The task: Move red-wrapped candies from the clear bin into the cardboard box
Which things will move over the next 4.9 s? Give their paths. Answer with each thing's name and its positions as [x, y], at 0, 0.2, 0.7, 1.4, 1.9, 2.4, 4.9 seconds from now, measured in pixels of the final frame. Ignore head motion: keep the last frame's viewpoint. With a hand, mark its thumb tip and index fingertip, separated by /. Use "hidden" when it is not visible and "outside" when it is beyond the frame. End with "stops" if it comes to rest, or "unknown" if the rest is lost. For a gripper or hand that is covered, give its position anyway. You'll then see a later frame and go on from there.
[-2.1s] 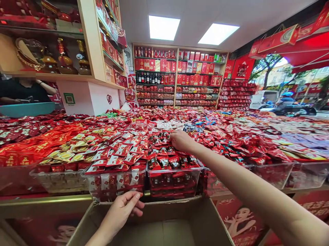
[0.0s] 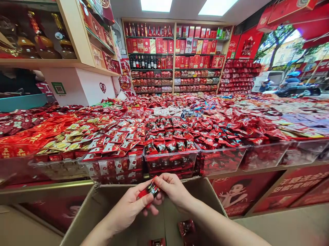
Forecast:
red and black wrapped candy: [150, 189] [149, 188] [148, 182] [147, 183] [156, 113] hidden hidden
left hand: [156, 193]/[159, 179] [154, 191]/[158, 178] [147, 180]/[150, 187] [138, 175]/[138, 178] [138, 176]/[139, 180] [137, 177]/[140, 180] [138, 185]/[141, 189]
right hand: [156, 176]/[156, 187] [156, 178]/[154, 184] [155, 185]/[157, 181] [161, 186]/[155, 182] [157, 114]/[159, 115] [156, 118]/[156, 119] [141, 222]/[126, 209]

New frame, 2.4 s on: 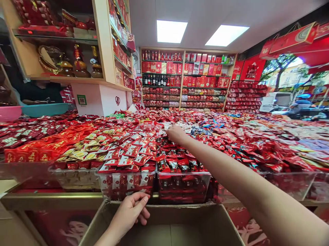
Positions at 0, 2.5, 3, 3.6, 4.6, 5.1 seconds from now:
red and black wrapped candy: hidden hidden [163, 201] [165, 204] [168, 208] [172, 203]
left hand: [150, 195]/[150, 199] [151, 204]/[153, 209] [156, 196]/[159, 206] [161, 201]/[163, 200] [165, 204]/[165, 206] [152, 195]/[156, 196]
right hand: [170, 134]/[169, 135] outside/[139, 231] [164, 206]/[167, 205] [172, 198]/[169, 211] [162, 237]/[162, 217] [185, 215]/[179, 212]

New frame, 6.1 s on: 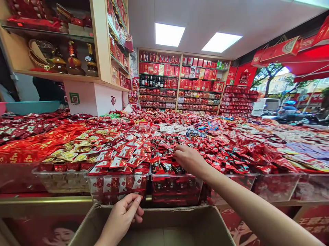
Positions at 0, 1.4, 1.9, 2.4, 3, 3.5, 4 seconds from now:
red and black wrapped candy: hidden hidden hidden hidden outside [162, 217] [163, 215]
left hand: [143, 197]/[144, 202] [144, 198]/[143, 200] [144, 198]/[143, 200] [145, 201]/[145, 202] [150, 218]/[153, 211] [167, 225]/[168, 207] [165, 214]/[166, 202]
right hand: [175, 156]/[176, 158] [199, 145]/[194, 148] [200, 144]/[191, 142] unknown

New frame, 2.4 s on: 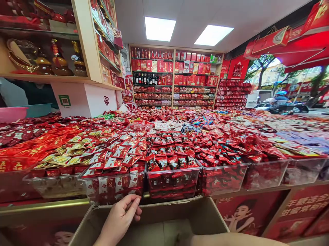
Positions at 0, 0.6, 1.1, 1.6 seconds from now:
red and black wrapped candy: hidden [153, 243] [158, 212] [159, 210]
left hand: [142, 198]/[142, 199] [147, 215]/[149, 208] [162, 219]/[164, 202] [160, 210]/[162, 198]

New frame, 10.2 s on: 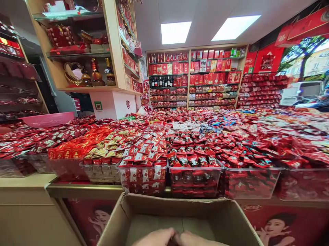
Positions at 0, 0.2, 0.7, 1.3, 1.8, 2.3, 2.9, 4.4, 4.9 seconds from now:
red and black wrapped candy: [175, 240] [176, 231] [180, 227] [180, 213] [182, 210] [179, 206] [194, 139] hidden hidden
left hand: outside/[181, 240] [180, 234]/[180, 237] [179, 206]/[175, 225] [176, 195]/[175, 211] [184, 205]/[181, 196] [178, 196]/[174, 188] [162, 188]/[163, 190] [163, 189]/[163, 190] [165, 191]/[164, 191]
right hand: outside outside/[176, 234] [177, 230]/[179, 223] [185, 205]/[187, 211] [193, 217]/[186, 212] [190, 213]/[186, 211] [194, 140]/[191, 140] unknown

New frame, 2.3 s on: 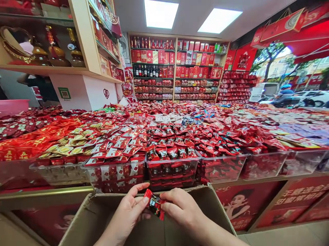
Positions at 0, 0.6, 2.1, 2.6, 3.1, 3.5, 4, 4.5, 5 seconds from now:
red and black wrapped candy: [155, 204] [172, 132] hidden hidden hidden hidden hidden hidden hidden
red and black wrapped candy: hidden hidden hidden hidden [137, 225] [147, 191] [150, 193] [136, 143] [148, 141]
left hand: [152, 194]/[151, 185] [138, 187]/[140, 188] [139, 187]/[140, 188] [141, 189]/[141, 188] [131, 186]/[143, 188] [151, 198]/[154, 199] [151, 193]/[150, 182] [140, 149]/[134, 139] [155, 143]/[148, 136]
right hand: [165, 210]/[162, 208] [172, 133]/[169, 133] unknown

